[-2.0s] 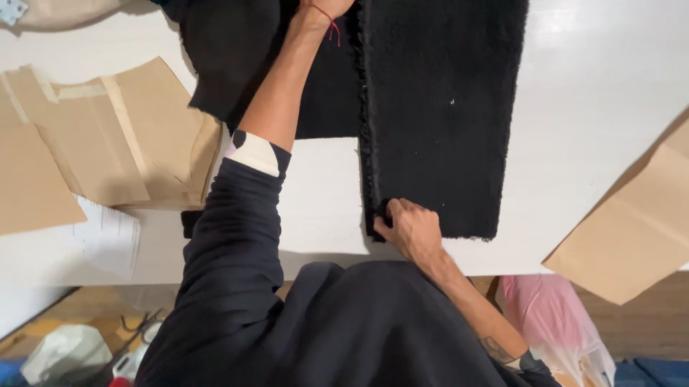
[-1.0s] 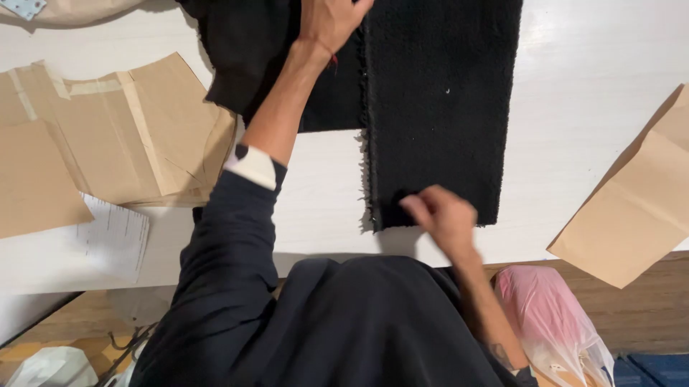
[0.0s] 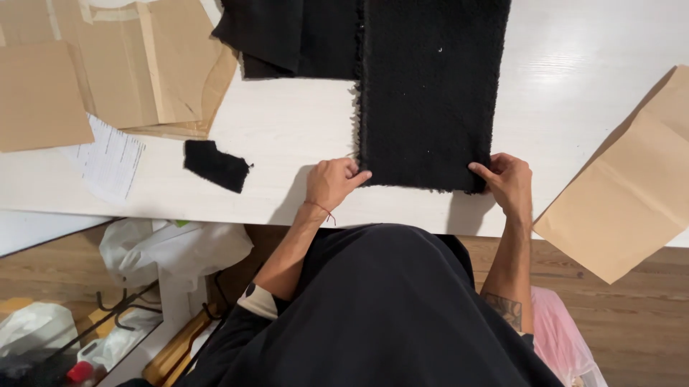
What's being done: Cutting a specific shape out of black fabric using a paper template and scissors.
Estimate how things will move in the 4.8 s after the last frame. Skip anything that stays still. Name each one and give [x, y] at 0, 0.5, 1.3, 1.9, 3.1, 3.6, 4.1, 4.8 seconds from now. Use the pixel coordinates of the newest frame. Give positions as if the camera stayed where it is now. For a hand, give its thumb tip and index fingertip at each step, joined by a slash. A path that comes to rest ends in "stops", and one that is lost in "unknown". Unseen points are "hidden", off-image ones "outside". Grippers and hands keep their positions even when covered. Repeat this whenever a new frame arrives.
black fabric: [428, 77] [434, 81] [404, 14] stops
brown paper bodice template: [624, 188] [624, 188] [647, 168] [459, 73] [446, 80] [486, 87] [455, 76] [447, 76]
left hand: [370, 172]/[357, 173] [368, 177]/[354, 173] [406, 162]/[397, 143] [392, 102]/[380, 65] [370, 106]/[364, 82] [370, 141]/[359, 136] [364, 130]/[359, 132] [369, 122]/[364, 118]
right hand: [471, 166]/[483, 165] [547, 190]/[561, 189] [623, 228]/[628, 227] [430, 161]/[449, 140] [489, 157]/[494, 157] [527, 158]/[531, 155] [493, 147]/[498, 148] [477, 149]/[489, 148]

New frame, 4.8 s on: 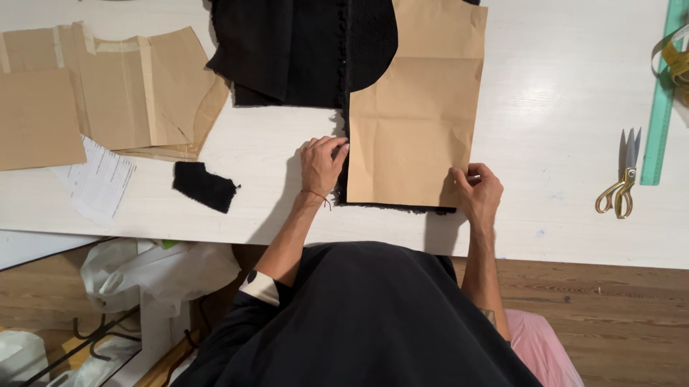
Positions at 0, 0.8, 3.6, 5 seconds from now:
black fabric: [361, 45] [350, 40] [395, 70] [397, 84]
brown paper bodice template: [420, 102] [419, 104] [548, 110] [548, 110]
left hand: [349, 146]/[344, 142] [343, 95]/[344, 74] [402, 36]/[399, 16] [347, 56]/[341, 46]
right hand: [453, 170]/[464, 168] [465, 160]/[456, 154] [366, 186]/[382, 178] [346, 186]/[346, 175]

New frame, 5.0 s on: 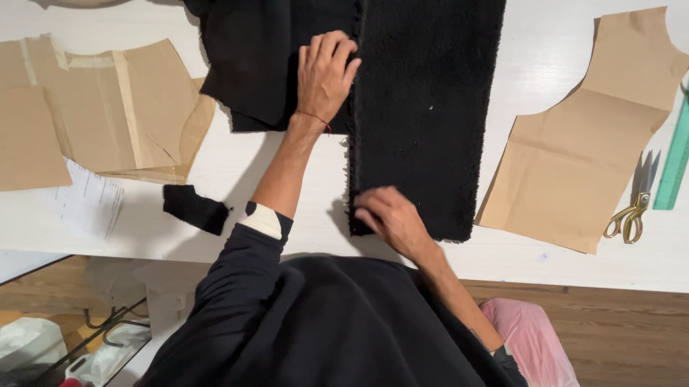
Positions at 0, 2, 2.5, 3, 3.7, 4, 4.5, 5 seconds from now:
black fabric: [418, 102] [412, 80] stops
brown paper bodice template: [587, 138] [587, 138] [587, 138] [582, 137] [582, 145] [572, 133] [612, 142] [456, 115]
gold-handled scissors: [637, 202] [637, 202] [637, 202] [630, 198] [628, 205] [623, 194] [578, 232] [613, 223]
right hand: [359, 216]/[359, 203] [396, 171]/[434, 131] [536, 201]/[599, 201] [543, 201]/[605, 201] [551, 205]/[584, 207] [547, 188]/[601, 197] [601, 174]/[633, 150] [464, 174]/[482, 140]

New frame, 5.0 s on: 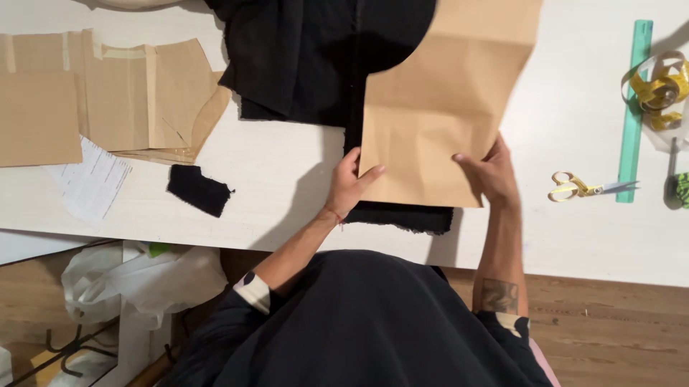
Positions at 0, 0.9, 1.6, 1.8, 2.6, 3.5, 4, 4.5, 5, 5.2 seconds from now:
brown paper bodice template: [447, 95] [419, 127] [417, 122] [418, 121] [417, 116] [416, 116] [416, 116] [418, 121] stops
left hand: [386, 171]/[376, 147] [355, 182]/[350, 164] [352, 182]/[348, 163] [353, 181]/[348, 162] [364, 213]/[366, 209] [360, 193]/[359, 167] [373, 185]/[367, 158] [438, 140]/[446, 93] [442, 139]/[447, 92] [444, 139]/[447, 91]
right hand: [458, 155]/[470, 129] [460, 177]/[467, 165] [458, 181]/[469, 167] [458, 181]/[470, 167] [456, 211]/[477, 198] [454, 205]/[459, 210] [465, 196]/[471, 199] [427, 170]/[451, 142] [418, 171]/[445, 142] [417, 172]/[445, 140]

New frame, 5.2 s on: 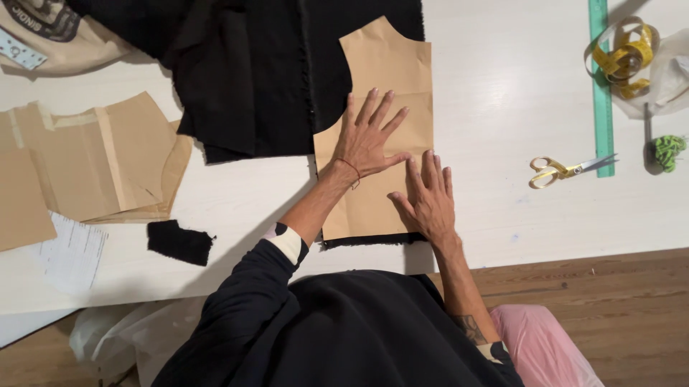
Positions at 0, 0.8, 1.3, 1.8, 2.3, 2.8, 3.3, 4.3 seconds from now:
green patterned pincushion: [668, 152] [668, 152] [666, 169] [663, 166] [641, 159] [634, 157] [639, 154] [639, 154]
left hand: [411, 156]/[405, 107] [411, 157]/[406, 108] [408, 161]/[406, 111] [408, 161]/[406, 112] [412, 160]/[408, 111] [412, 161]/[409, 112] [413, 161]/[410, 110] [398, 126]/[394, 97]
right hand: [390, 194]/[413, 157] [609, 171]/[617, 170] outside [683, 162]/outside [666, 162]/[678, 157] [652, 162]/[659, 155] [673, 153]/[677, 151] [417, 71]/[416, 69]

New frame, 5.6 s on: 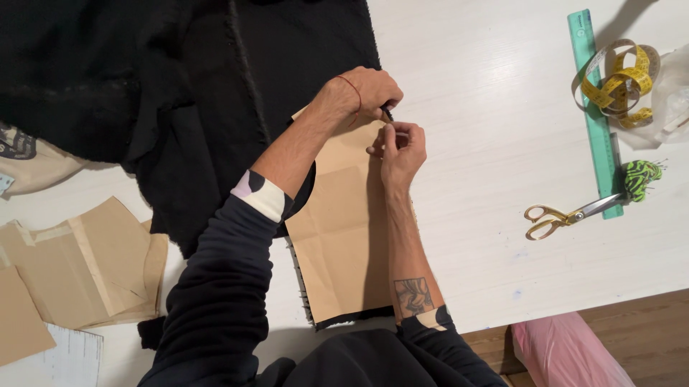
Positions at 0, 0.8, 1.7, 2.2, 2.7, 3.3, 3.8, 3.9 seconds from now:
brown paper bodice template: [344, 210] [345, 212] [355, 225] stops
green patterned pincushion: [639, 178] [639, 178] [639, 178] [639, 178] [639, 178] [622, 201] [624, 193] [624, 193]
left hand: [383, 119]/[375, 108] [364, 111]/[393, 102] [385, 170]/[377, 127] [381, 207]/[365, 161] [373, 203]/[356, 153] [372, 200]/[354, 148] [369, 199]/[347, 150] [370, 201]/[346, 150]
right hand: [388, 125]/[390, 128] [391, 124]/[394, 126] [413, 152]/[422, 139] [364, 154]/[379, 116] [468, 170]/[479, 153] [645, 200]/[654, 197] [676, 193]/[679, 190] outside

